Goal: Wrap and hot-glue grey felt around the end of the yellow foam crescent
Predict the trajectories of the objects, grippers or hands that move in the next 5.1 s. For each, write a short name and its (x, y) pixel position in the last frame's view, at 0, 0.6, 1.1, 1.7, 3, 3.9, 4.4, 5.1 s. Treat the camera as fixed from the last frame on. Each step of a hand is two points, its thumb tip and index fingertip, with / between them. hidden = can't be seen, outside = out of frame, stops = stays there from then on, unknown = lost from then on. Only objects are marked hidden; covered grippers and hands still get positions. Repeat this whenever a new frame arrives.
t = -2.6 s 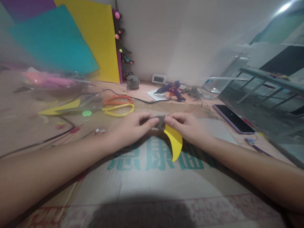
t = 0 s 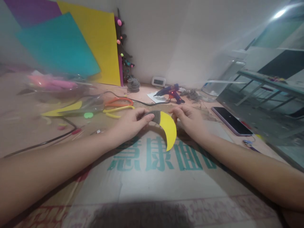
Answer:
yellow foam crescent with grey wrapped end: (167, 124) (167, 124) (165, 118) (160, 116) (150, 101) (162, 115) (157, 97) (161, 124)
blue hot glue gun: (171, 91) (171, 91) (171, 91) (171, 91) (171, 91) (171, 91) (173, 89) (193, 88)
left hand: (154, 115)/(148, 123) (155, 116)/(148, 123) (152, 113)/(153, 114) (151, 110)/(146, 120) (138, 100)/(140, 106) (149, 108)/(143, 120) (148, 107)/(144, 109) (152, 113)/(150, 107)
right hand: (173, 108)/(170, 113) (174, 113)/(174, 109) (169, 114)/(167, 117) (169, 123)/(164, 119) (221, 112)/(217, 106) unknown

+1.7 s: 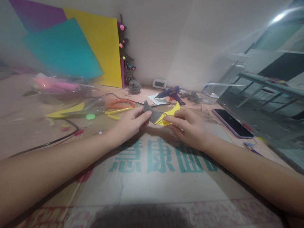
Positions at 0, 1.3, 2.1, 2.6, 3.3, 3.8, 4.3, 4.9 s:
yellow foam crescent with grey wrapped end: (161, 118) (151, 103) (163, 117) (158, 99) (162, 126) (161, 129) stops
blue hot glue gun: (172, 94) (172, 94) (172, 94) (174, 92) (194, 91) (188, 100) (199, 93) (195, 98)
left hand: (152, 112)/(147, 122) (139, 103)/(142, 108) (151, 110)/(144, 121) (149, 109)/(146, 111) (153, 115)/(151, 109) (155, 115)/(154, 111) (156, 113)/(151, 116) (156, 113)/(149, 119)
right hand: (171, 125)/(165, 121) (222, 114)/(217, 109) unknown

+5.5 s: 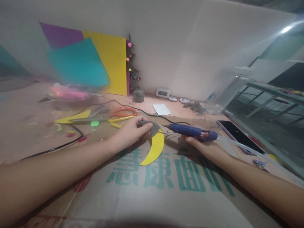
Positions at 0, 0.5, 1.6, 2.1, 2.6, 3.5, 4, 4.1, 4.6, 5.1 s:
blue hot glue gun: (192, 132) (190, 134) (187, 136) (187, 137) (188, 137) (189, 136) (192, 129) (192, 128) (192, 102) (171, 102)
right hand: (184, 137)/(184, 137) (184, 139)/(186, 143) (181, 140)/(183, 142) stops

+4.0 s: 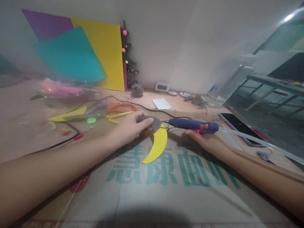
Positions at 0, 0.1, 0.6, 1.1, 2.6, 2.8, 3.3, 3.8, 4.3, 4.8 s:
yellow foam crescent with grey wrapped end: (160, 136) (161, 136) (161, 137) (162, 136) (162, 142) (162, 144) (165, 146) (165, 135) (171, 138) (171, 144)
blue hot glue gun: (195, 123) (196, 122) (195, 94) (172, 97) (174, 98) stops
left hand: (155, 120)/(149, 125) (154, 119)/(149, 125) (155, 120)/(150, 126) (155, 119)/(150, 126) (156, 123)/(151, 130) (157, 125)/(152, 131) (160, 129)/(155, 134) (156, 119)/(150, 126) (158, 122)/(149, 133) (160, 127)/(154, 135)

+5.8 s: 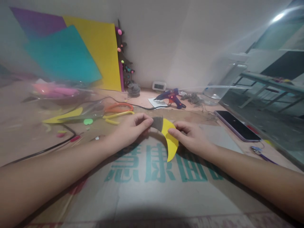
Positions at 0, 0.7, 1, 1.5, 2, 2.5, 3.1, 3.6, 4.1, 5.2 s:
yellow foam crescent with grey wrapped end: (168, 130) (167, 135) (167, 137) (167, 133) (165, 134) (166, 134) (167, 130) (167, 131) (166, 134) (167, 126)
left hand: (155, 119)/(149, 129) (161, 132)/(153, 135) (159, 131)/(152, 137) (160, 134)/(155, 137) (159, 136)/(156, 141) (160, 133)/(152, 139) (160, 134)/(157, 137) (159, 128)/(152, 134) stops
right hand: (169, 128)/(173, 136) (165, 133)/(170, 143) (163, 135)/(169, 144) (164, 133)/(169, 142) (162, 137)/(167, 145) (162, 136)/(167, 144) (164, 130)/(169, 144) (164, 133)/(168, 143) (162, 136)/(169, 144) (166, 129)/(168, 142)

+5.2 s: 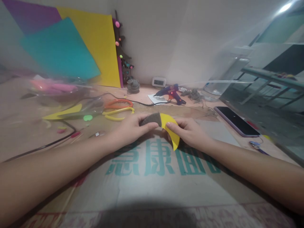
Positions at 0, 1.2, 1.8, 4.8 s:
yellow foam crescent with grey wrapped end: (167, 122) (171, 116) (161, 127) (160, 129)
left hand: (158, 123)/(154, 129) (151, 110)/(149, 123) (152, 114)/(145, 123) (153, 113)/(143, 124)
right hand: (165, 124)/(167, 137) (168, 122)/(165, 129) (168, 133)/(164, 113) (198, 108)/(199, 108)

